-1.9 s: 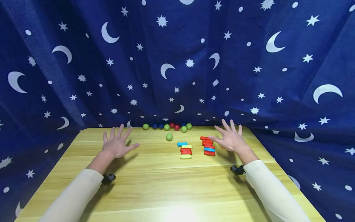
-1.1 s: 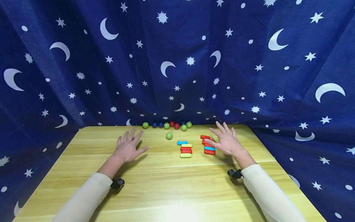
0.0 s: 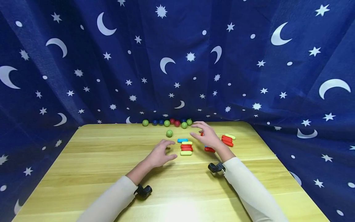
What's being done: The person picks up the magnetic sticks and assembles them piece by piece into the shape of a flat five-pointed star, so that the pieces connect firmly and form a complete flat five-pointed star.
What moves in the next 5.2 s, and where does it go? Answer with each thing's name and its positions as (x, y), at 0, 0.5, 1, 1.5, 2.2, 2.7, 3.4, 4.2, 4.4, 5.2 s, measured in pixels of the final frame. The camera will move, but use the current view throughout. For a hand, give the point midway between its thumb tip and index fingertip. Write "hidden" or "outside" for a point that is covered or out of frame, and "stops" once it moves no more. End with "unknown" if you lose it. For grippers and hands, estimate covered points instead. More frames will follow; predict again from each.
yellow magnetic stick: (186, 153) (186, 153) (186, 153) (181, 155) (177, 155) (173, 155) (162, 157) (158, 160) stops
green magnetic ball: (169, 133) (169, 133) (169, 133) (169, 133) (169, 134) (171, 133) (175, 141) (171, 157) (169, 159) (166, 159)
left hand: (179, 150) (187, 155) (189, 156) (183, 157) (180, 158) (177, 158) (166, 160) (161, 163) (161, 163) (166, 163)
right hand: (194, 130) (185, 131) (179, 131) (175, 133) (173, 134) (173, 134) (177, 142) (173, 159) (172, 160) (173, 157)

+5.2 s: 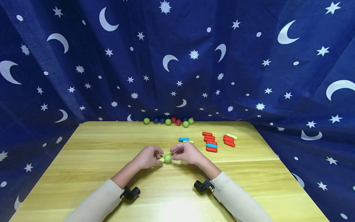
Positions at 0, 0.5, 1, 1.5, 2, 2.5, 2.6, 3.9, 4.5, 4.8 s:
yellow magnetic stick: (161, 160) (158, 162) (155, 165) (155, 165) (155, 165) (154, 165) stops
green magnetic ball: (168, 158) (166, 157) (165, 157) (164, 157) (164, 156) (163, 156) (162, 156) (160, 156) stops
light blue magnetic stick: (184, 139) (184, 139) (184, 139) (182, 140) (182, 137) (183, 138) (181, 141) (170, 156) stops
right hand: (174, 156) (190, 133) (188, 138) (185, 140) (185, 139) (184, 140) (183, 143) (172, 159) (180, 148) (188, 136)

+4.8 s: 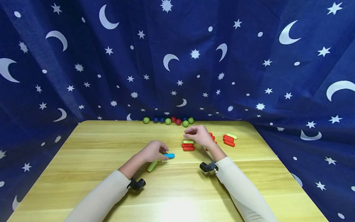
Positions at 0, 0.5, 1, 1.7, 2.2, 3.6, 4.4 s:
yellow magnetic stick: (152, 166) (152, 167) (152, 167) (151, 167) (150, 169) (146, 167) (145, 168)
green magnetic ball: (159, 156) (158, 158) (157, 159) (155, 159) (153, 160) (150, 159) (150, 160)
light blue magnetic stick: (169, 156) (168, 155) (167, 153) (165, 153) (162, 152) (160, 154) (160, 154)
green magnetic ball: (186, 123) (186, 123) (185, 123) (185, 124) (183, 125) (170, 152) (169, 152)
left hand: (171, 157) (171, 158) (169, 156) (169, 156) (166, 155) (162, 158) (161, 157)
right hand: (188, 135) (190, 126) (189, 123) (188, 124) (185, 125) (172, 153) (171, 153)

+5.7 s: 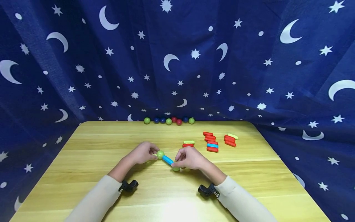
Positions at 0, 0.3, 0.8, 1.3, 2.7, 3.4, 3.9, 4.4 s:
yellow magnetic stick: (154, 154) (162, 154) (160, 155) (162, 154) (169, 152) (170, 153) (172, 154) (172, 156)
green magnetic ball: (160, 155) (169, 155) (170, 156) (171, 156) (176, 159) (178, 161) (179, 162) (181, 163)
light blue magnetic stick: (168, 160) (174, 165) (175, 164) (176, 165) (176, 168) (178, 169) (179, 171) (181, 173)
green magnetic ball: (176, 168) (180, 173) (180, 173) (181, 174) (176, 179) (178, 181) (178, 183) (182, 185)
green magnetic ball: (147, 120) (147, 120) (147, 120) (147, 121) (152, 128) (157, 144) (161, 148) (165, 151)
left hand: (161, 157) (170, 156) (161, 135) (150, 121) (156, 128) (161, 146) (165, 151) (168, 153)
right hand: (177, 165) (173, 157) (166, 155) (168, 156) (174, 156) (175, 157) (176, 158) (176, 160)

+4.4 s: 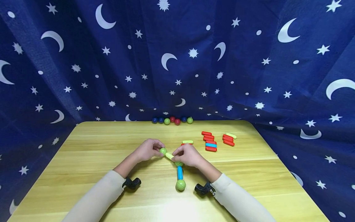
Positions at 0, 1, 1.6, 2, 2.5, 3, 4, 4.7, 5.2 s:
yellow magnetic stick: (170, 157) (177, 160) (180, 160) (180, 160) (180, 159) (180, 159) (173, 157) stops
green magnetic ball: (179, 163) (187, 166) (189, 167) (190, 166) (190, 166) (190, 166) (181, 166) (179, 165) (178, 164)
light blue magnetic stick: (180, 173) (188, 177) (190, 177) (191, 177) (191, 176) (191, 176) (179, 176) (176, 174) (176, 174)
green magnetic ball: (180, 185) (189, 189) (191, 190) (192, 189) (192, 189) (193, 189) (177, 188) (173, 186) (172, 187)
green magnetic ball: (163, 151) (170, 155) (172, 155) (172, 155) (173, 154) (173, 154) (167, 152) stops
yellow magnetic stick: (187, 142) (187, 142) (187, 142) (188, 142) (186, 141) (180, 140) (156, 147) (155, 151) (157, 152)
left hand: (167, 153) (181, 142) (190, 142) (190, 144) (189, 143) (184, 141) (161, 149) (160, 154) (161, 154)
right hand: (175, 160) (183, 164) (186, 164) (186, 164) (186, 164) (186, 164) (177, 162) (175, 160) (174, 160)

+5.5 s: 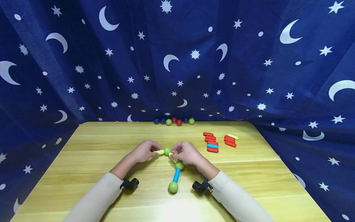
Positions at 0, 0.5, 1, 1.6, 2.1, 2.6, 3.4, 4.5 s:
yellow magnetic stick: (173, 158) (174, 161) (175, 165) stops
green magnetic ball: (179, 165) (179, 169) (178, 175) (174, 176) stops
light blue magnetic stick: (176, 176) (174, 180) (170, 184) (165, 184) stops
green magnetic ball: (173, 187) (169, 192) (162, 194) (155, 192) stops
dark blue magnetic ball: (156, 121) (156, 121) (156, 121) (158, 122) (159, 125) (158, 127) (152, 144) (154, 153)
left hand: (163, 154) (163, 150) (159, 127) (160, 122) (162, 126) (162, 128) (157, 146) (158, 156)

